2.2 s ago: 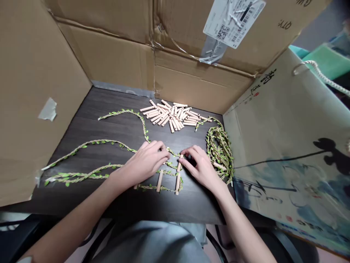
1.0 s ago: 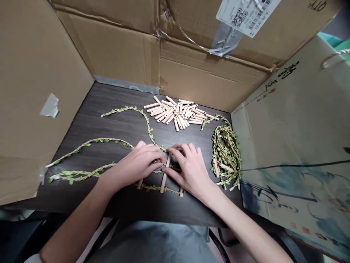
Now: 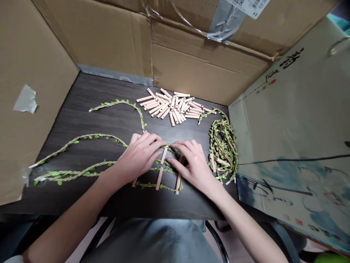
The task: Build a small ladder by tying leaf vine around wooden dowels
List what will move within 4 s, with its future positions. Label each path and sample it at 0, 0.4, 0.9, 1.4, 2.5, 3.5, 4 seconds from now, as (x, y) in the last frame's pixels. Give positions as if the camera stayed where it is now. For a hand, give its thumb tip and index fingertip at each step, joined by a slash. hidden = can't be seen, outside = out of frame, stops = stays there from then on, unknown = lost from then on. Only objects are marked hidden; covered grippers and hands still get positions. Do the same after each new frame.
left hand: (162, 150)/(167, 146) (162, 146)/(162, 148) (163, 148)/(163, 148) (166, 155)/(166, 157) (167, 170)/(167, 166) (165, 170)/(165, 167) (164, 174)/(166, 166)
right hand: (170, 159)/(170, 147) (158, 163)/(165, 145) (174, 155)/(177, 143) (179, 163)/(183, 153) (179, 180)/(180, 165) (177, 179)/(177, 165) (176, 179)/(176, 166)

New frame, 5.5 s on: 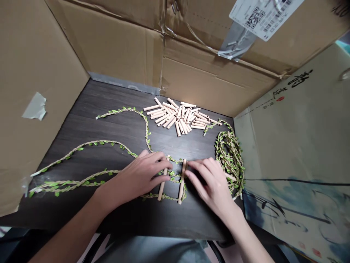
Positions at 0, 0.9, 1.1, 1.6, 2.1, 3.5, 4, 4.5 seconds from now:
left hand: (170, 176)/(171, 171) (164, 157)/(165, 160) (165, 156)/(165, 160) (163, 155)/(166, 157) (161, 169)/(156, 173) (164, 164)/(167, 153) (168, 168)/(172, 155) (172, 161)/(169, 159)
right hand: (188, 174)/(185, 164) (166, 163)/(166, 156) (167, 162)/(167, 156) (166, 164)/(167, 154) (163, 174)/(165, 156) (180, 176)/(180, 161) (185, 177)/(183, 167) (181, 164)/(180, 164)

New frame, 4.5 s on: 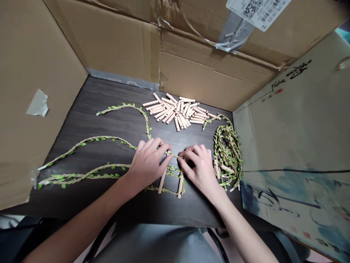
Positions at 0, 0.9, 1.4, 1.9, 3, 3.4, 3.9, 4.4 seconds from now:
left hand: (171, 155)/(168, 153) (161, 153)/(164, 145) (152, 152)/(159, 144) (149, 159)/(159, 157) (156, 171)/(165, 165) (153, 149)/(161, 140) (160, 148)/(162, 146) (164, 149)/(161, 151)
right hand: (180, 158)/(179, 157) (186, 164)/(185, 158) (177, 156)/(174, 148) (183, 168)/(184, 156) (184, 189)/(185, 173) (178, 157)/(181, 148) (181, 138)/(180, 145) (173, 157)/(175, 155)

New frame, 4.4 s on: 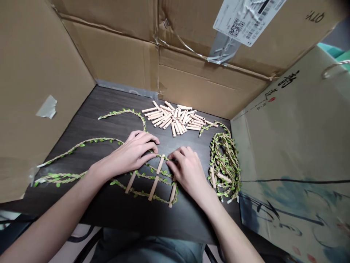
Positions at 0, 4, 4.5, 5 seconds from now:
right hand: (168, 162)/(170, 161) (180, 163)/(178, 164) (180, 163)/(178, 165) (149, 209)/(159, 171)

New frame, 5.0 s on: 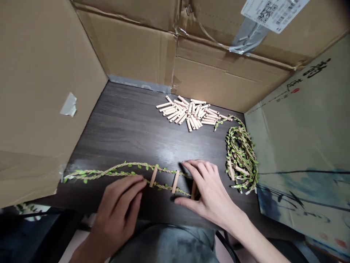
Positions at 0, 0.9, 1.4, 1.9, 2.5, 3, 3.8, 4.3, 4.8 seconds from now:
leaf vine threaded with one dowel: (236, 150) (236, 150) (236, 150) (238, 149) (237, 151) (217, 151) (199, 139) (150, 124) (148, 125)
tangled bundle of leaf vines with dowels: (242, 160) (242, 160) (242, 160) (242, 160) (242, 157) (221, 171) (222, 154) (240, 148) (243, 149)
right hand: (175, 199)/(181, 164) (189, 132)/(191, 134) (228, 161)/(230, 159) (231, 170)/(233, 171) (238, 169)/(238, 176) (227, 161)/(221, 163) (210, 167)/(210, 150) (225, 161)/(229, 150) (240, 164)/(233, 151)

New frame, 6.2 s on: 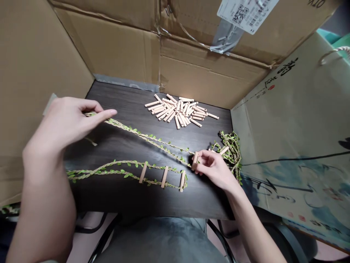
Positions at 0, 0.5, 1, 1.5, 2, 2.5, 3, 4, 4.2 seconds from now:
leaf vine threaded with one dowel: (145, 137) (154, 145) (148, 146) (148, 142) (151, 150) (147, 148) (148, 150) (150, 144) (147, 142)
left hand: (116, 113)/(102, 122) (155, 150)/(155, 145) (124, 136)/(123, 138) (129, 132)/(126, 132) (137, 153)/(130, 154) (126, 132)/(114, 132) (128, 140)/(116, 142) (142, 141)/(140, 136) (113, 118)/(114, 115)
right hand: (194, 167)/(195, 166) (190, 158)/(189, 151) (189, 157)/(188, 152) (187, 158)/(187, 152) (185, 158)/(186, 153) (186, 159)/(187, 153) (188, 160)/(189, 155) (182, 148)/(183, 150) (189, 150)/(190, 152)

